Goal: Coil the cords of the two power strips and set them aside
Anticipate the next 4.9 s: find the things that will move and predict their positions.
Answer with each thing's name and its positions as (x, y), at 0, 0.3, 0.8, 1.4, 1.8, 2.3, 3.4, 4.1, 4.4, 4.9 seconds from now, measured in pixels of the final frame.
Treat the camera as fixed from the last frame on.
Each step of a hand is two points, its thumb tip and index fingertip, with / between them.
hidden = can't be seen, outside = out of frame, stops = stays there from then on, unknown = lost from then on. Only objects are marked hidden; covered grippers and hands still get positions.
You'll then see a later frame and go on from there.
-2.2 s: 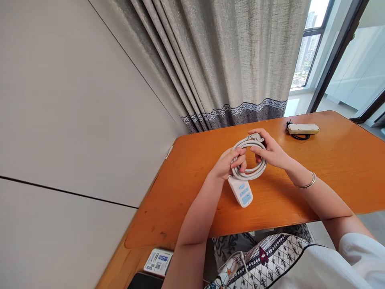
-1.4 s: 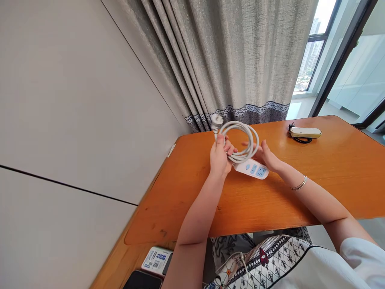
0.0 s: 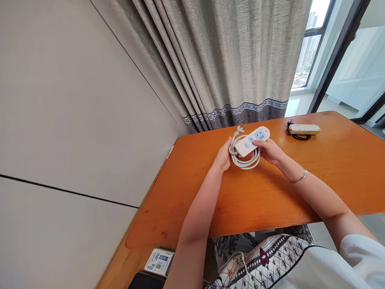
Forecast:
white power strip with blue sockets and white cord: (252, 141) (258, 135) (257, 138) (257, 142) (320, 151) hidden (327, 157) stops
left hand: (232, 135)/(241, 141) (228, 136)/(240, 140) (224, 137)/(236, 145) (231, 143)/(237, 148) (253, 154)/(252, 155) (254, 158)/(253, 158) (231, 149)/(233, 152) (242, 154)/(245, 158) (245, 158)/(247, 162) (248, 160)/(249, 163)
right hand: (251, 142)/(251, 140) (257, 135)/(257, 132) (255, 139)/(257, 136) (254, 142)/(254, 139) (316, 151)/(319, 148) unknown

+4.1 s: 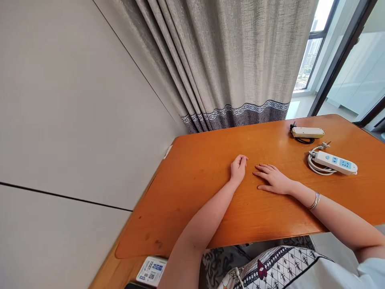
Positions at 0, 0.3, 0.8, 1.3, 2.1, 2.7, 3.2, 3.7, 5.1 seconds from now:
white power strip with blue sockets and white cord: (336, 163) (336, 163) (336, 163) (336, 163) (336, 163) (336, 163) (336, 163) (321, 159) (313, 151)
left hand: (244, 156)/(247, 161) (247, 161)/(249, 166) (250, 163)/(251, 167) (255, 171)/(256, 173) (237, 154)/(240, 165) (240, 156)/(242, 167) (244, 158)/(243, 168) (252, 163)/(249, 167) (177, 160)/(176, 160)
right hand: (258, 188)/(253, 173) (259, 187)/(254, 173) (259, 187)/(254, 172) (259, 186)/(254, 171) (259, 187)/(253, 172) (262, 186)/(255, 174) (309, 151)/(318, 140) (309, 162)/(314, 156) (308, 138)/(306, 139)

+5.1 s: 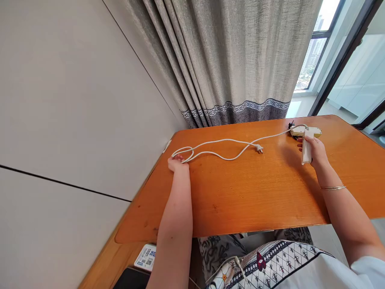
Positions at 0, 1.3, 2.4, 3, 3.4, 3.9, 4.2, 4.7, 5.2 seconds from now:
white power strip with blue sockets and white cord: (307, 148) (305, 157) (319, 155) (320, 155) (324, 152) (322, 153) (317, 150) stops
cream power strip with black cord: (306, 131) (306, 131) (306, 131) (306, 131) (306, 131) (306, 131) (304, 131) (300, 130) (270, 129)
left hand: (175, 154)/(175, 153) (200, 159)/(203, 151) (169, 149)/(159, 148) (220, 160)/(217, 161) (195, 158)/(193, 160) (195, 152)/(194, 154) (216, 151)/(217, 153) (207, 148)/(201, 143) (245, 152)/(235, 136)
right hand: (304, 136)/(303, 138) (297, 156)/(297, 151) (306, 153)/(315, 153) (306, 153)/(314, 153) (318, 153)/(314, 144) (308, 145)/(309, 142) (301, 137)/(301, 126) (293, 135)/(293, 126) (265, 138)/(270, 120)

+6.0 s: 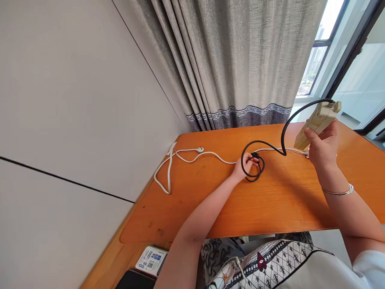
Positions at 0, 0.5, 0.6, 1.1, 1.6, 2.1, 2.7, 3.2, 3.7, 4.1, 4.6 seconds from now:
white power strip with blue sockets and white cord: (309, 153) (309, 153) (309, 153) (309, 153) (309, 153) (309, 153) (284, 152) (259, 160) (258, 161) (235, 163) (229, 159)
cream power strip with black cord: (316, 125) (331, 151) (328, 158) (324, 161) (329, 162) (329, 162) (296, 163) (277, 168) (275, 168) (245, 179) (224, 184)
left hand: (254, 158)/(252, 158) (169, 135)/(166, 131) (180, 140)/(181, 135) (204, 149)/(200, 155) (231, 155)/(228, 150) (229, 165)/(231, 161) (226, 141)/(225, 142) (243, 147)/(247, 151) (259, 164)/(256, 163) (233, 151)/(231, 154) (210, 132)/(209, 144)
right hand: (304, 130)/(319, 119) (323, 159)/(331, 147) (322, 166)/(327, 156) (322, 168)/(320, 161) (271, 161)/(267, 149) (241, 160)/(238, 157) (245, 59)/(247, 84) outside/(243, 34) (267, 9)/(262, 28) (303, 49)/(303, 60) (285, 138)/(285, 142)

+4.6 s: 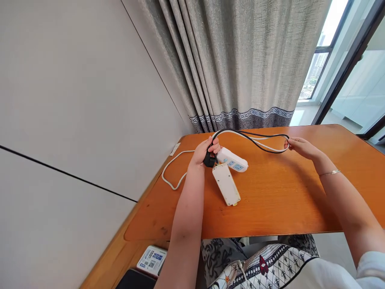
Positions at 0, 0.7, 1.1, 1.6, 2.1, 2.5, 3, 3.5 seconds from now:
white power strip with blue sockets and white cord: (232, 160) (234, 157) (239, 166) (241, 161) (244, 164) (239, 164) (238, 166) (251, 176)
cream power strip with black cord: (226, 185) (235, 179) (239, 184) (242, 187) (241, 190) (240, 195) (240, 197) (239, 202)
left hand: (214, 133)/(213, 145) (221, 132)/(221, 140) (216, 130)/(235, 148) (243, 148)/(242, 151) (235, 149)/(233, 154) (233, 151)/(236, 156) (232, 151)/(229, 141) (244, 158)/(243, 160)
right hand: (286, 141)/(286, 145) (277, 172)/(271, 175) (236, 164)/(237, 167) (224, 120)/(230, 128) (235, 150)/(231, 129) (243, 145)/(245, 147) (245, 146)/(253, 148) (240, 149)/(238, 137)

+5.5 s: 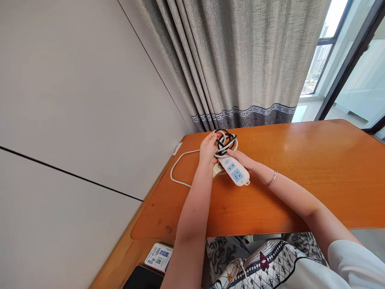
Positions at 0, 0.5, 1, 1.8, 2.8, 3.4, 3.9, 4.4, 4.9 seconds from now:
white power strip with blue sockets and white cord: (235, 170) (219, 162) (213, 160) (208, 164) stops
cream power strip with black cord: (217, 169) (203, 172) (195, 177) stops
right hand: (222, 151)/(220, 153) (221, 158)/(219, 158) (208, 167)/(217, 155) (243, 202)/(235, 188) (265, 180)/(259, 182) stops

